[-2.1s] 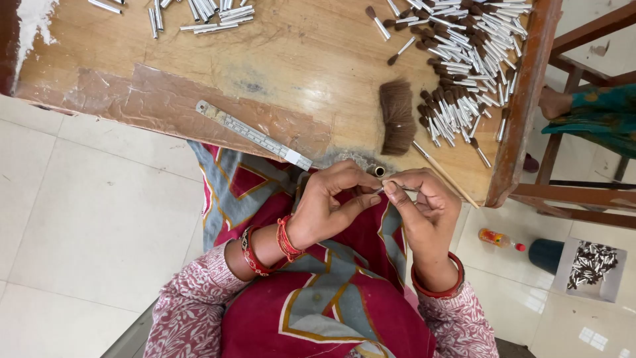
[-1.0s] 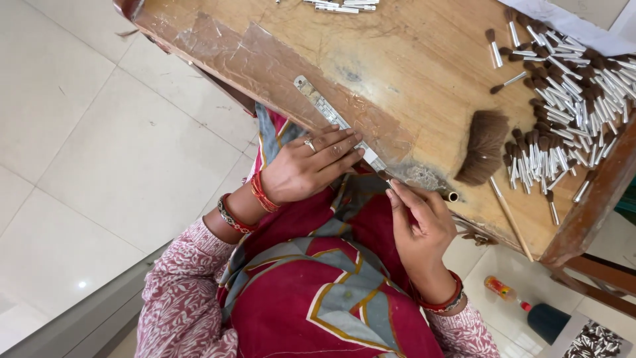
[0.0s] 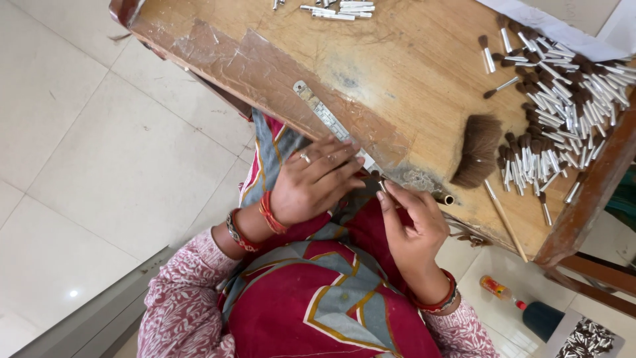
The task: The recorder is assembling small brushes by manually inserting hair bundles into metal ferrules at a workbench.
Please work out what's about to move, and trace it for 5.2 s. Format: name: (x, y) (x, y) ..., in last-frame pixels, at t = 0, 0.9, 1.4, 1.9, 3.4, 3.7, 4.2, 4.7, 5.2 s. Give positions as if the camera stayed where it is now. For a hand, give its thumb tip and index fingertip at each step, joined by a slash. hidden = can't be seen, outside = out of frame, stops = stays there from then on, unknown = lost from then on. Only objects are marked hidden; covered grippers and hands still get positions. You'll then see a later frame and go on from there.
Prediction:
small brush with silver ferrule: (382, 185) (405, 221) hidden hidden hidden hidden hidden hidden hidden
flat strip of brown hair: (477, 150) (477, 150) (477, 150) (500, 158) (483, 170) (486, 172) (504, 165) (498, 165) (497, 156)
left hand: (358, 185)/(362, 160) (400, 232)/(401, 224) (470, 171)/(472, 141) (494, 153)/(504, 134) (506, 150)/(508, 115) (496, 150)/(479, 112) (474, 200)/(471, 148) (462, 208)/(485, 173) (458, 192)/(467, 180)
right hand: (383, 194)/(391, 182) (413, 220)/(413, 220) (552, 191)/(554, 187) (504, 207)/(519, 202) (537, 224)/(528, 157) (528, 194)/(509, 137) (533, 234)/(523, 165) (472, 204)/(483, 180) (466, 196)/(473, 183)

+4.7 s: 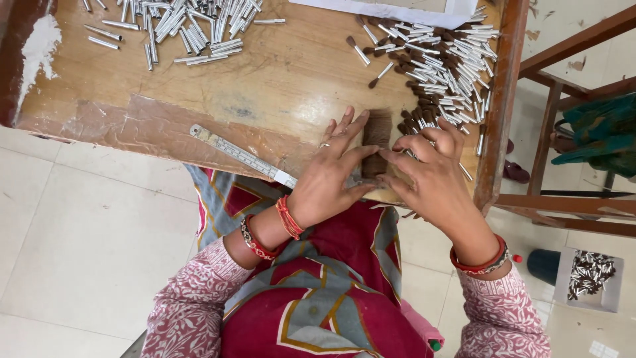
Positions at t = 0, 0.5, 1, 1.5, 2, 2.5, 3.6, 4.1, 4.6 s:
flat strip of brown hair: (377, 141) (376, 132) (370, 125) (356, 135) (350, 143) stops
small pinch of brown hair: hidden (373, 162) (411, 174) (363, 171) hidden hidden hidden hidden hidden
left hand: (373, 188)/(378, 150) (368, 174)/(370, 161) (365, 166)/(368, 153) (341, 166)/(350, 132) (345, 187)/(341, 131) (361, 167)/(387, 102) (367, 178)/(393, 110) (365, 174)/(391, 112) (365, 166)/(388, 108)
right hand: (385, 180)/(383, 156) (379, 174)/(380, 161) (414, 180)/(427, 172) (367, 184)/(369, 162) (415, 216)/(408, 146) (394, 198)/(370, 188) (376, 194)/(373, 187) (373, 193)/(369, 187) (369, 197)/(367, 188)

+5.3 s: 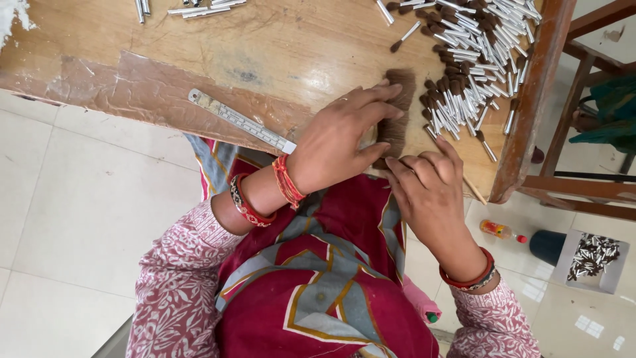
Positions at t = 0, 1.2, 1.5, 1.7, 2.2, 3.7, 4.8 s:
small brass cup mold: (449, 160) (449, 160) (449, 160) (449, 160) (449, 160) (397, 189) (371, 179)
small tuft of brown hair: (384, 163) (384, 170) (379, 174) (377, 178) (401, 205) (393, 184) hidden
left hand: (383, 147)/(395, 112) (387, 141)/(422, 99) (369, 153)/(373, 121) (368, 185)/(365, 166) (382, 200)/(383, 199) (380, 195)/(395, 179) (358, 188)/(364, 146)
right hand: (389, 174)/(389, 160) (388, 181)/(388, 166) (386, 183)/(384, 173) (386, 190)/(387, 178) (386, 213)/(402, 186) (405, 193)/(408, 183) (373, 184)/(379, 169)

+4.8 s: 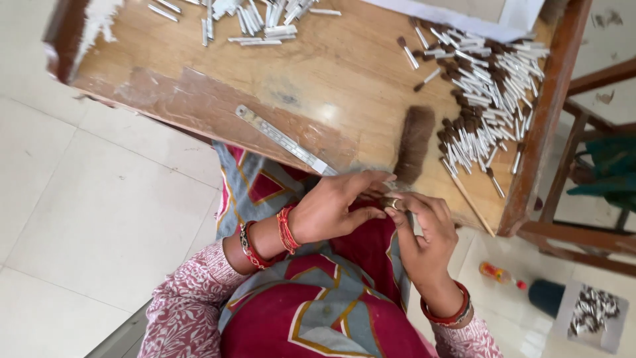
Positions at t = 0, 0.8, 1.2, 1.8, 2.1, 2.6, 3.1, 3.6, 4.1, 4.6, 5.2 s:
small tuft of brown hair: hidden hidden hidden hidden hidden hidden hidden hidden (389, 191) (396, 216) (388, 228)
handful of silver ferrules: (266, 25) outside (317, 72) (301, 81) stops
left hand: (378, 211)/(388, 174) (320, 25)/outside (330, 94)/(331, 68) (359, 164)/(360, 136) (379, 215)/(376, 195) (390, 217)/(383, 193) (391, 215)/(385, 191) (381, 202)/(382, 187) (383, 206)/(382, 193) (380, 216)/(393, 218) (380, 223)/(386, 228)
right hand: (392, 209)/(398, 195) (391, 198)/(398, 184) (382, 203)/(389, 193) (384, 198)/(390, 189) (388, 201)/(391, 190) (393, 211)/(394, 193) (396, 208)/(395, 191) (391, 210)/(401, 183) (391, 200)/(392, 192) (408, 220)/(408, 213) (398, 231)/(398, 222)

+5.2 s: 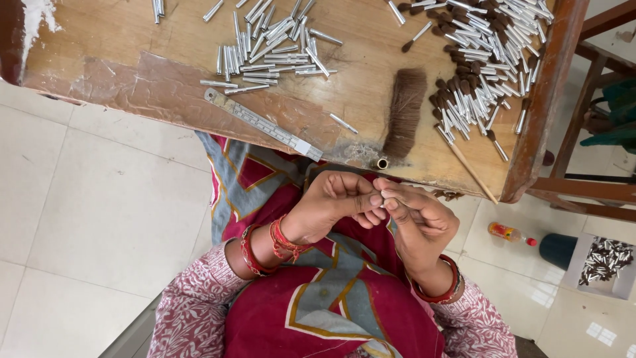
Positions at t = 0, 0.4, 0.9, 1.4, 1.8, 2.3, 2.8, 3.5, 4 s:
small tuft of brown hair: (382, 200) (373, 198) (377, 204) (394, 203) (390, 199) (389, 201) (387, 211) (390, 204) (401, 211)
single silver ferrule: (343, 123) (343, 123) (343, 123) (343, 125) (375, 195) (379, 202) (378, 208) (376, 197) (378, 200)
left hand: (372, 196)/(380, 200) (367, 193)/(368, 197) (373, 206)/(376, 207) (334, 123)/(336, 119) (362, 189)/(369, 183) (367, 191)/(368, 190) (365, 193)/(368, 193) (364, 189)/(364, 184) (365, 195)/(364, 186)
right hand: (392, 202)/(391, 193) (387, 215)/(381, 197) (388, 211)/(385, 200) (398, 202)/(400, 192) (401, 204)/(402, 195) (398, 210)/(403, 201) (392, 213)/(395, 203) (391, 210)/(392, 193) (382, 220)/(408, 171)

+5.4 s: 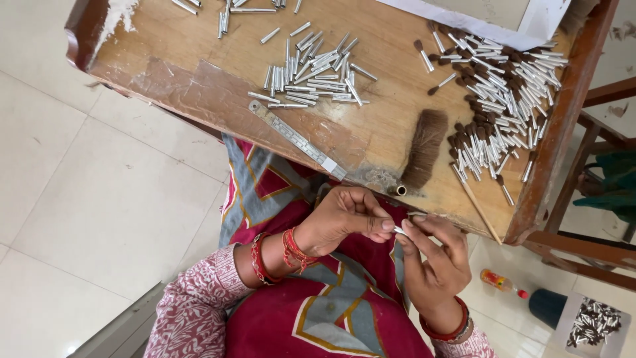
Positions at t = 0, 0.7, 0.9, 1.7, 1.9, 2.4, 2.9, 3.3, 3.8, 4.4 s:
small tuft of brown hair: (406, 235) hidden hidden hidden (383, 171) (389, 185) (394, 198) (399, 209) (362, 201) (339, 183)
single silver ferrule: (396, 230) (384, 201) (373, 183) (394, 199) (398, 194) (398, 207) (402, 218) (397, 217) (369, 211) (347, 190)
thin wooden stick: (477, 204) (477, 204) (460, 197) (413, 224) (420, 224) (462, 199) stops
left hand: (381, 222)/(379, 216) (378, 202)/(385, 198) (368, 187)/(373, 179) (382, 194)/(381, 187) (381, 191)/(382, 179) (393, 218)/(396, 205) (396, 227)/(398, 218) (389, 226)/(390, 209) (317, 188)/(329, 172) (307, 185)/(323, 163)
right hand: (399, 234)/(409, 223) (418, 217)/(440, 206) (459, 208)/(468, 191) (417, 234)/(415, 218) (420, 230)/(419, 214) (422, 209)/(430, 200) (408, 219)/(412, 213) (400, 223)/(407, 213) (369, 220)/(372, 208) (352, 201)/(351, 189)

